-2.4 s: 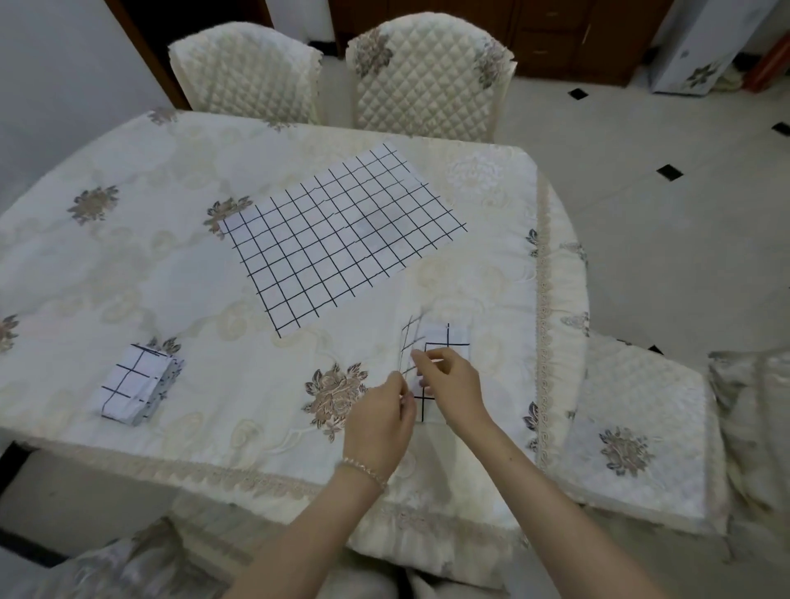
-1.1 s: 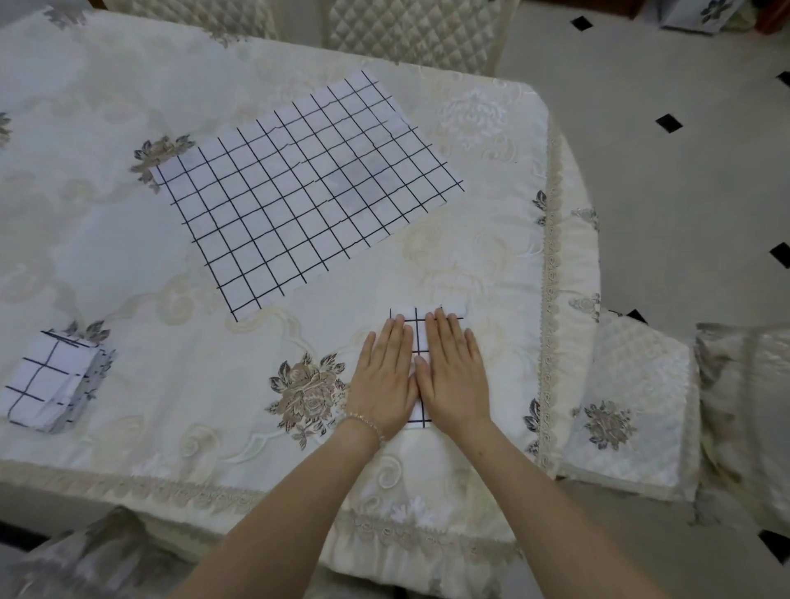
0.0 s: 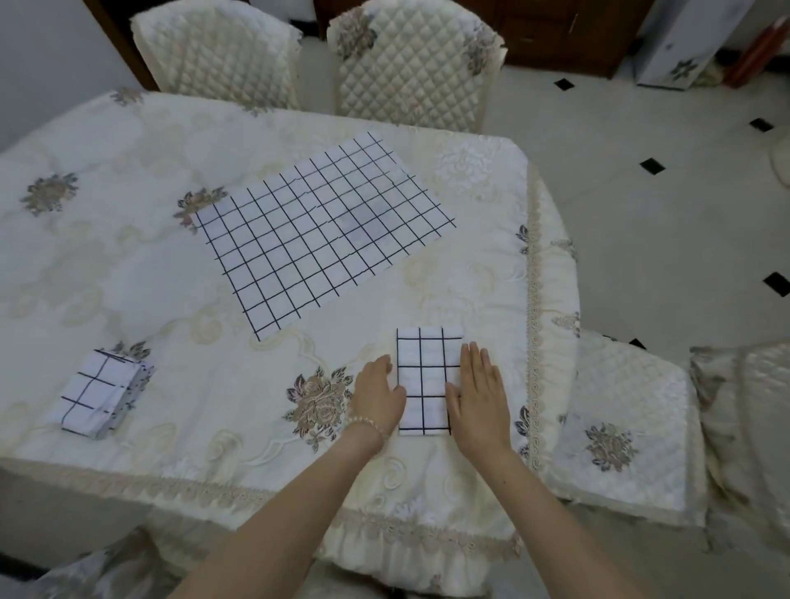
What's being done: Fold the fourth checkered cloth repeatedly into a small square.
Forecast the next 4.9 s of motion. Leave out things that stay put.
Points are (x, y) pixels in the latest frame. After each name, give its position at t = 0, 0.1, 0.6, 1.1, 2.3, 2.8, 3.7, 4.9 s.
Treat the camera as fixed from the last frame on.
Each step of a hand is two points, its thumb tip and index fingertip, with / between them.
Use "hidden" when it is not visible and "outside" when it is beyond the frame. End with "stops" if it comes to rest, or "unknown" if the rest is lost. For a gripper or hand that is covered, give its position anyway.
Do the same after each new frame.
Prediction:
white checkered cloth: (430, 380) (430, 381) (433, 376) (420, 340) (416, 360) (404, 401) (395, 404) (402, 427)
left hand: (394, 385)/(387, 357) (402, 382)/(387, 361) (404, 370)/(403, 360) (384, 336)/(380, 325) (360, 348)/(378, 348) (370, 381)/(372, 374) (388, 415)/(384, 377) (368, 423)/(371, 375)
right hand: (452, 380)/(469, 348) (452, 386)/(467, 358) (460, 376)/(461, 350) (456, 340)/(454, 344) (462, 352)/(445, 352) (433, 380)/(436, 355) (376, 395)/(384, 359) (419, 409)/(422, 393)

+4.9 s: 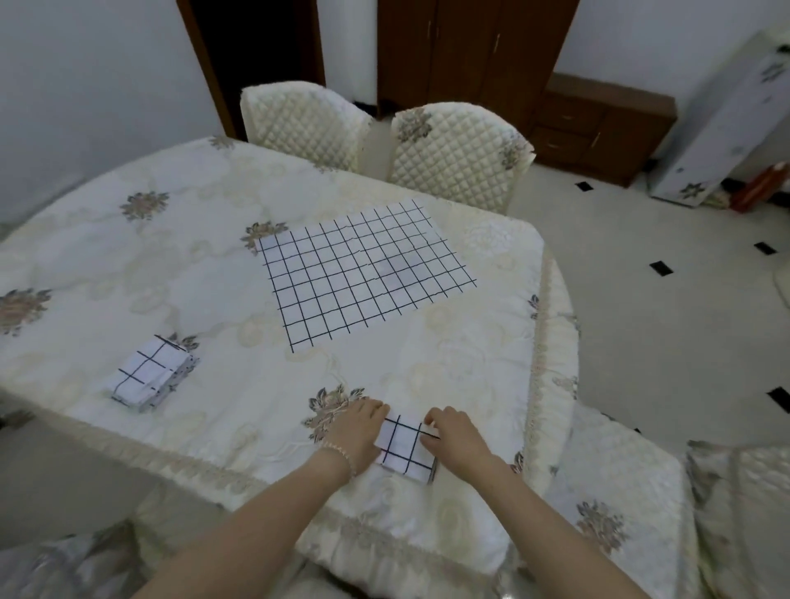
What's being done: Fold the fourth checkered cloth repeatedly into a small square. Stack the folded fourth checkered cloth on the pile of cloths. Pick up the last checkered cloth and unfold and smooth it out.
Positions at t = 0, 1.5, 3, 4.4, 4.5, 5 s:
white checkered cloth: (407, 448) (139, 364) (147, 369) stops
white checkered cloth: (363, 269) (363, 269) (363, 269) (418, 327) (410, 338) (400, 286)
left hand: (378, 439)/(387, 397) (110, 382)/(111, 396) (213, 351)/(212, 335) (345, 366)/(345, 370) (342, 339)/(341, 344) (221, 180)/(284, 198)
right hand: (425, 434)/(428, 422) (177, 340)/(171, 340) (265, 333)/(279, 310) (464, 358)/(460, 353) (470, 336)/(472, 325) (500, 256)/(494, 250)

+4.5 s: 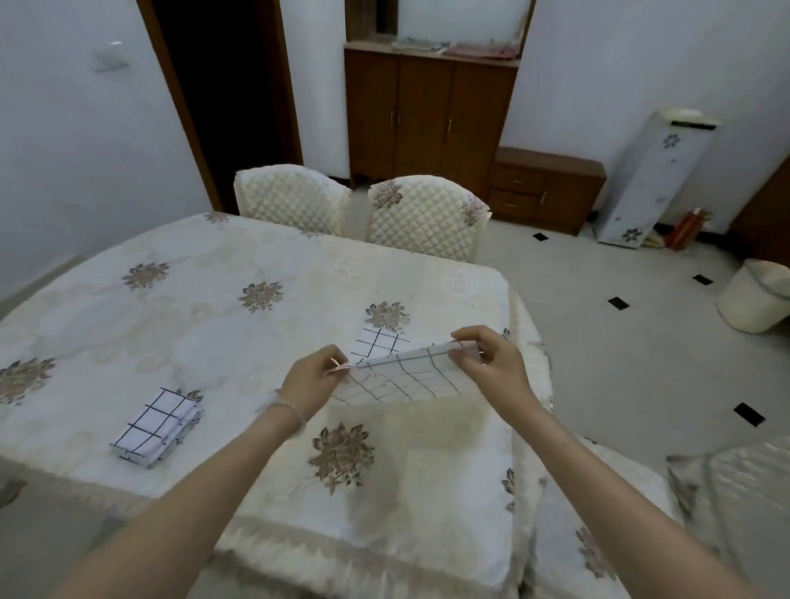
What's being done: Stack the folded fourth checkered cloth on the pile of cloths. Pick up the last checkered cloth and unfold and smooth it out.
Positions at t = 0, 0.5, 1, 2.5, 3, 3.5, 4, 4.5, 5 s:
white checkered cloth: (401, 371) (388, 325) (394, 372) (387, 439) (386, 440) (384, 426) stops
left hand: (345, 369)/(345, 372) (254, 243)/(295, 256) (323, 300)/(320, 307) (347, 341)/(345, 324) (374, 397)/(372, 378) (371, 439)/(373, 409) (314, 447)/(314, 422) (346, 499)/(348, 464) (330, 511)/(334, 510)
right hand: (452, 352)/(452, 343) (468, 287)/(462, 282) (438, 308)/(465, 318) (446, 352)/(460, 338) (395, 393)/(408, 377) (384, 425)/(399, 402) (441, 462)/(457, 439) (396, 497)/(406, 463) (422, 497)/(435, 462)

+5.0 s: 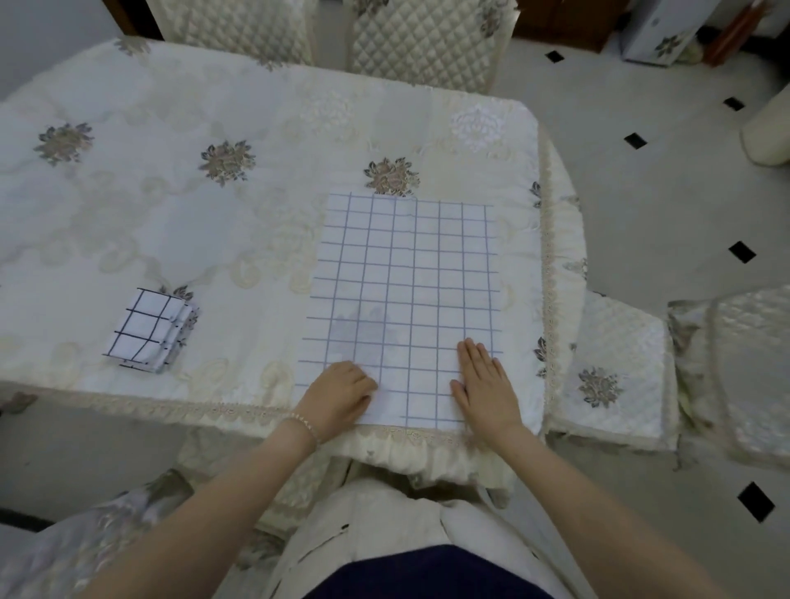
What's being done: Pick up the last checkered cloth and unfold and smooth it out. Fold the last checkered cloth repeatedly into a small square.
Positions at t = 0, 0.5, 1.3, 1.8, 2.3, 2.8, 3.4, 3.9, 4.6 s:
white checkered cloth: (402, 304) (402, 305) (413, 287) (414, 305) (414, 278) stops
left hand: (363, 398)/(366, 396) (370, 423)/(364, 428) (330, 343)/(335, 335) (326, 296)/(322, 294) (338, 244)/(334, 254) (341, 236)/(332, 246) (454, 275)/(452, 251) (364, 247)/(360, 222) (364, 247)/(360, 221)
right hand: (458, 378)/(466, 341) (448, 378)/(458, 340) (494, 327)/(494, 328) (501, 306)/(512, 313) (495, 255)/(510, 264) (490, 256)/(494, 267) (488, 257)/(514, 251) (490, 256)/(515, 252) (484, 265)/(501, 246)

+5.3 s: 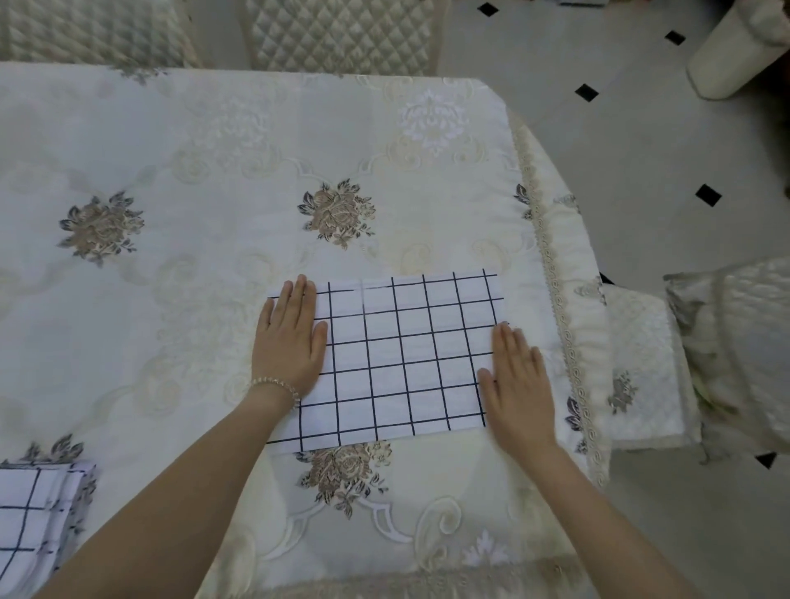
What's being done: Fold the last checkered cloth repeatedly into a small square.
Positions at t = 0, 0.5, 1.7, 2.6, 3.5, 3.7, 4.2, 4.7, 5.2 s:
white checkered cloth: (390, 358) (390, 358) (392, 359) (465, 353) (463, 353) (464, 352) (456, 346) stops
left hand: (319, 321)/(306, 284) (463, 374)/(455, 331) (295, 448)/(257, 437) (476, 417)/(477, 418) (433, 416)/(431, 396) (425, 374)/(410, 341) (418, 358)/(402, 316) (415, 355)/(396, 320) (414, 355)/(396, 318)
right hand: (485, 367)/(499, 331) (492, 369)/(505, 330) (492, 372)/(505, 331) (502, 341)/(493, 357) (523, 370)/(537, 365) (515, 348)/(518, 348) (391, 330)/(383, 294) (448, 315)/(459, 277) (495, 361)/(501, 321)

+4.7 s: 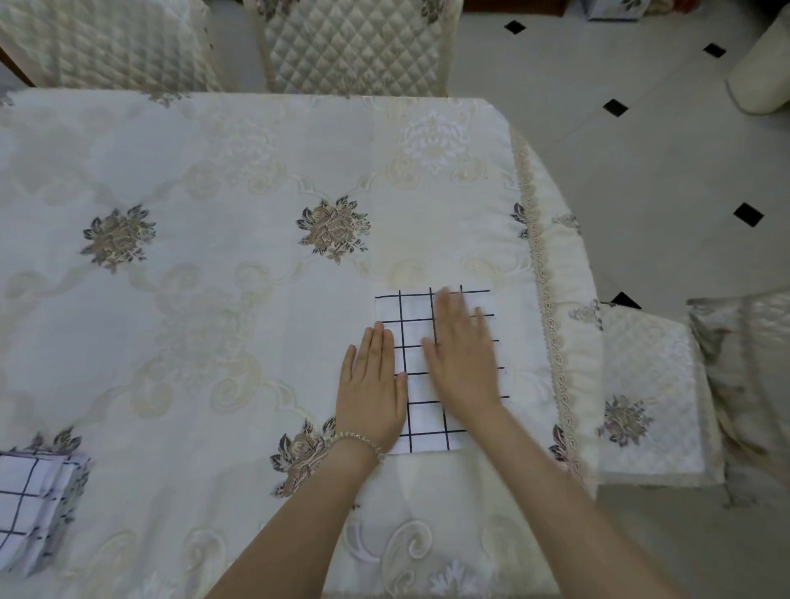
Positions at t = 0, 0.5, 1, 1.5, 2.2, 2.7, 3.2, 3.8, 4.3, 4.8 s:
white checkered cloth: (437, 367) (437, 370) (437, 367) (438, 371) (422, 414) (416, 419) (405, 399) (398, 397) stops
left hand: (397, 372)/(381, 336) (396, 372)/(381, 333) (423, 405)/(410, 365) (354, 450)/(374, 446) (357, 473)/(359, 471) (360, 438)/(334, 470) (353, 402)/(341, 440) (350, 415)/(338, 416) (349, 408)/(341, 414) (424, 391)/(413, 363)
right hand: (430, 333)/(446, 295) (478, 382)/(488, 342) (476, 383)/(486, 343) (478, 385)/(485, 345) (484, 451)/(475, 453) (468, 413)/(467, 390) (447, 364)/(455, 336) (426, 374)/(412, 338) (426, 383)/(431, 341) (435, 380)/(436, 340)

